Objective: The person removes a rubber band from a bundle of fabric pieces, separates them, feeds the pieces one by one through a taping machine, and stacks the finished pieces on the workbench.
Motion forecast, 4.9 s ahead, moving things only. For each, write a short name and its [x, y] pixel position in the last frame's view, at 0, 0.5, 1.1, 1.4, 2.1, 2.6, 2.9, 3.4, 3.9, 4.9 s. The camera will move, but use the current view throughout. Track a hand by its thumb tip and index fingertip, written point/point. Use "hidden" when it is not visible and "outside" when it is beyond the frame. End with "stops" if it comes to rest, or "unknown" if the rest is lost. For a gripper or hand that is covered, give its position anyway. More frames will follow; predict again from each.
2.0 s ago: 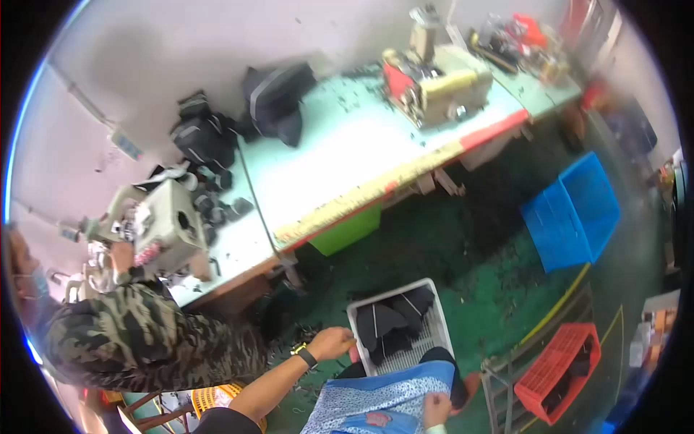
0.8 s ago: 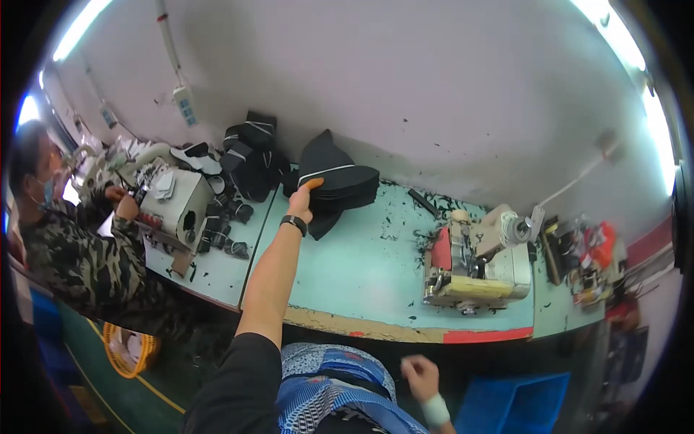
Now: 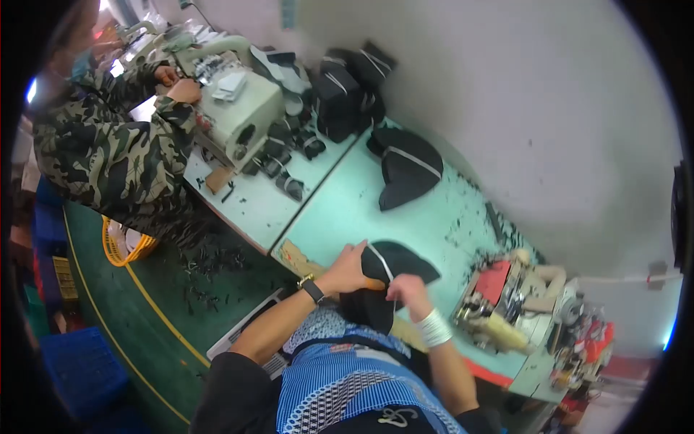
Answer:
stack of black fabric pieces: [385, 280] [405, 287] [412, 280] [413, 295] [425, 299] [416, 299] [420, 301] [438, 299] [427, 301] [428, 298]
white rubber band: [382, 261] [499, 282] [433, 311] [429, 345] [429, 326] [438, 316] [441, 316] [447, 315] [389, 275] [442, 311]
left hand: [381, 287]/[363, 242] [387, 288]/[387, 258] [382, 255]/[377, 247] [420, 255]/[412, 237] [413, 256]/[413, 253] [398, 271]/[404, 271] [405, 282]/[408, 277] [427, 293]/[421, 291] [315, 237]/[318, 241] [408, 286]/[406, 277]
right hand: [387, 284]/[392, 292] [520, 280]/[510, 265] [403, 298]/[434, 278] [407, 332]/[439, 327] [427, 327]/[443, 314] [421, 310]/[426, 313] [433, 305]/[428, 307] [446, 318]/[451, 323] [378, 277]/[378, 273] [430, 301]/[428, 301]

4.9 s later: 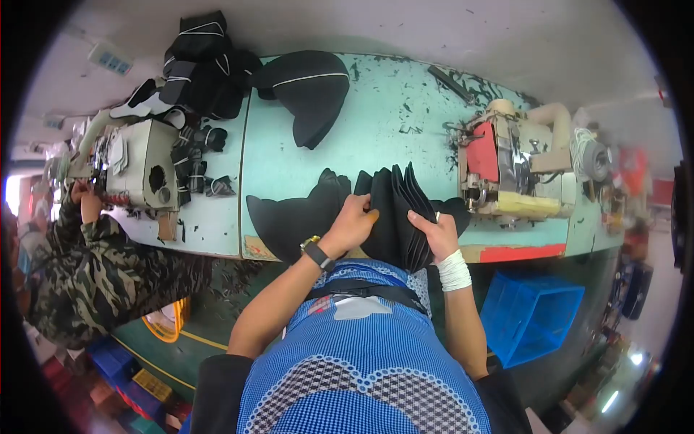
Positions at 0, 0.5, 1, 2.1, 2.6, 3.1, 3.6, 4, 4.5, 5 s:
stack of black fabric pieces: [403, 217] [411, 213] [406, 222] [401, 225] [406, 218] [434, 226] [394, 222] [417, 245] [397, 223] [411, 214]
white rubber band: [438, 216] [433, 210] [364, 212] [433, 220] [424, 223] [401, 219] [408, 242] [342, 267] [416, 224] [421, 222]
left hand: [375, 213]/[373, 201] [397, 214]/[390, 202] [260, 235]/[267, 233] [361, 218]/[355, 202] [399, 222]/[391, 209] [252, 222]/[267, 224] [301, 217]/[286, 199] [268, 185]/[291, 189] [307, 199]/[300, 186] [383, 223]/[370, 209]
right hand: [411, 217]/[410, 216] [418, 221]/[421, 217] [339, 218]/[341, 214] [405, 223]/[418, 231] [404, 228]/[416, 235] [384, 241]/[383, 232] [383, 246]/[399, 232] [327, 268]/[334, 259] [394, 231]/[404, 234] [400, 228]/[413, 235]

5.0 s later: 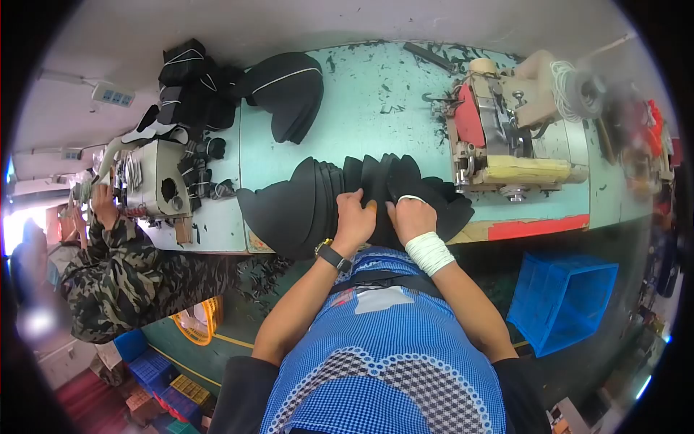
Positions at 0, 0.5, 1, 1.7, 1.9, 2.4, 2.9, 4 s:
stack of black fabric pieces: [396, 190] [401, 201] [377, 202] [408, 201] [409, 205] [387, 208] [390, 201] [413, 204]
white rubber band: [410, 197] [471, 200] [328, 194] [439, 208] [446, 212] [304, 230] [388, 209] [432, 198]
left hand: [373, 204]/[361, 192] [381, 209]/[370, 219] [254, 239]/[261, 241] [332, 185]/[310, 168] [276, 177]/[248, 169] [218, 227]/[221, 227] [263, 206]/[262, 206] [378, 194]/[400, 194]
right hand: [388, 207]/[403, 213] [442, 205]/[441, 202] [310, 202]/[311, 208] [409, 212]/[435, 198] [423, 220]/[437, 206] [292, 252]/[287, 239] [357, 216]/[379, 205] [398, 220]/[422, 201]

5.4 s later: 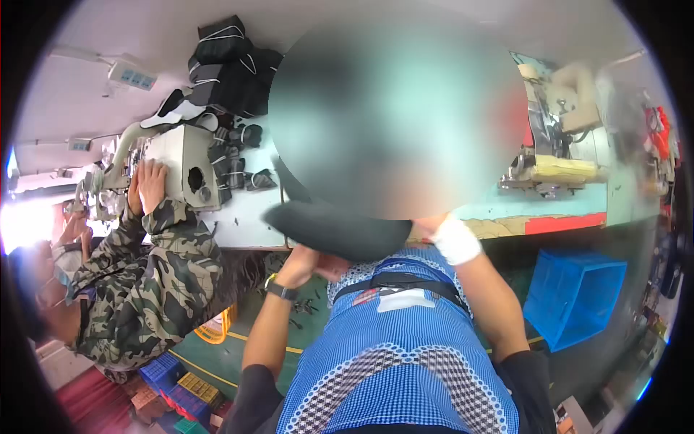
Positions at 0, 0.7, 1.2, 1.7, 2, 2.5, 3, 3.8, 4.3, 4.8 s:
stack of black fabric pieces: [342, 230] [380, 211] [457, 236] [496, 216] [489, 204] [554, 188] stops
white rubber band: hidden hidden hidden [564, 260] [578, 283] hidden hidden hidden hidden hidden
black fabric piece: hidden hidden hidden hidden hidden [600, 187] [576, 173] [604, 158] [609, 156] [614, 154]
left hand: [322, 230]/[332, 231] [377, 173]/[376, 171] [443, 211]/[439, 209] [505, 202]/[489, 199] [489, 198]/[467, 186] [561, 192]/[552, 188] [544, 160]/[535, 163] [553, 154]/[544, 163] [524, 148]/[502, 150] [515, 190]/[504, 185]
right hand: [386, 184]/[388, 176] [389, 220]/[395, 227] [458, 266]/[455, 261] [554, 260]/[558, 241] [570, 277]/[575, 244] [570, 191]/[559, 183] [551, 185]/[545, 189] [595, 171]/[591, 172] unknown

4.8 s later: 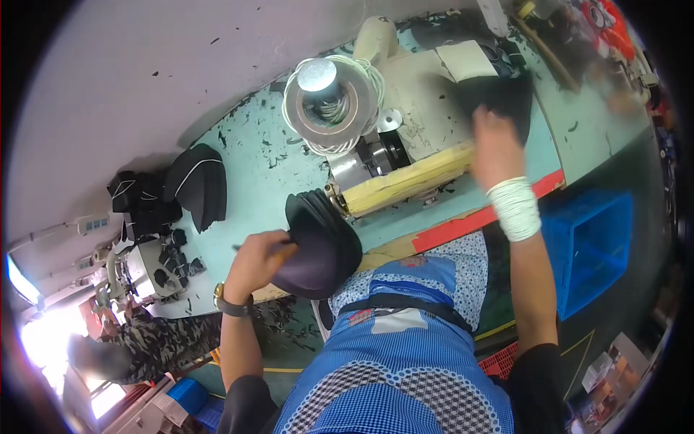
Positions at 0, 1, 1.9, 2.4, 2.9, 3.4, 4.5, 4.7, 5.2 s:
black fabric piece: [493, 103] [484, 87] [484, 87] hidden hidden hidden hidden hidden hidden
black fabric piece: hidden [442, 176] [456, 198] [490, 99] [490, 99] [490, 99] hidden hidden hidden
black fabric piece: hidden hidden hidden [317, 248] [330, 235] [439, 183] [487, 107] stops
black fabric piece: hidden hidden hidden hidden hidden hidden [320, 246] [366, 234] [322, 231]
left hand: [298, 251]/[291, 246] [353, 196]/[347, 211] [355, 176]/[356, 191] [288, 229]/[277, 225] [334, 202]/[332, 208] [353, 195]/[353, 210] [315, 232]/[307, 233] [350, 223]/[347, 224] [332, 183]/[329, 182]
right hand: [483, 135]/[481, 118] [461, 188]/[456, 188] [480, 209]/[481, 195] [380, 248]/[383, 241] [362, 205]/[362, 220] [463, 183]/[462, 187] [387, 232]/[385, 217] [383, 216]/[386, 227] [371, 202]/[366, 218]

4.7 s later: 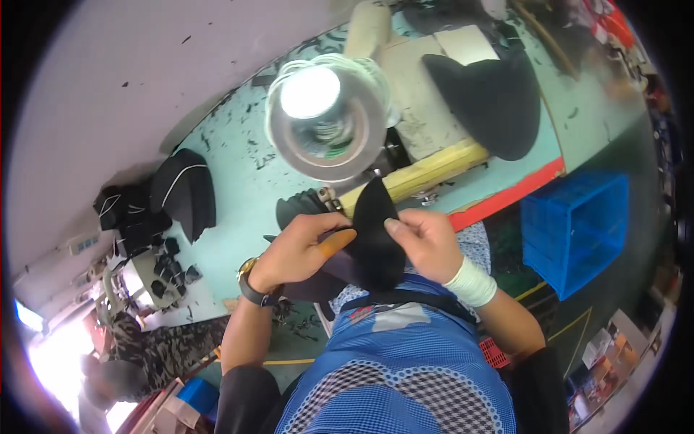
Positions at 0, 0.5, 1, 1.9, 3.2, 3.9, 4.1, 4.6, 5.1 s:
black fabric piece: [367, 244] [317, 242] [375, 216] [455, 225] [502, 95] stops
black fabric piece: hidden hidden hidden hidden [310, 262] [354, 253] [332, 243] [427, 188] [442, 164]
left hand: [350, 237]/[346, 237] [327, 194]/[324, 191] [358, 186]/[354, 180] [352, 181]/[355, 206] [296, 244]/[271, 227] [345, 237]/[345, 239] [336, 198]/[335, 205] [352, 192]/[353, 206] [376, 179]/[371, 198]
right hand: [385, 227]/[388, 236] [371, 211]/[366, 227] [382, 228]/[379, 234] [468, 242]/[461, 225] [413, 194]/[414, 184] [375, 191]/[374, 209] [376, 188]/[377, 209] [470, 188]/[466, 191] [475, 192]/[475, 184]

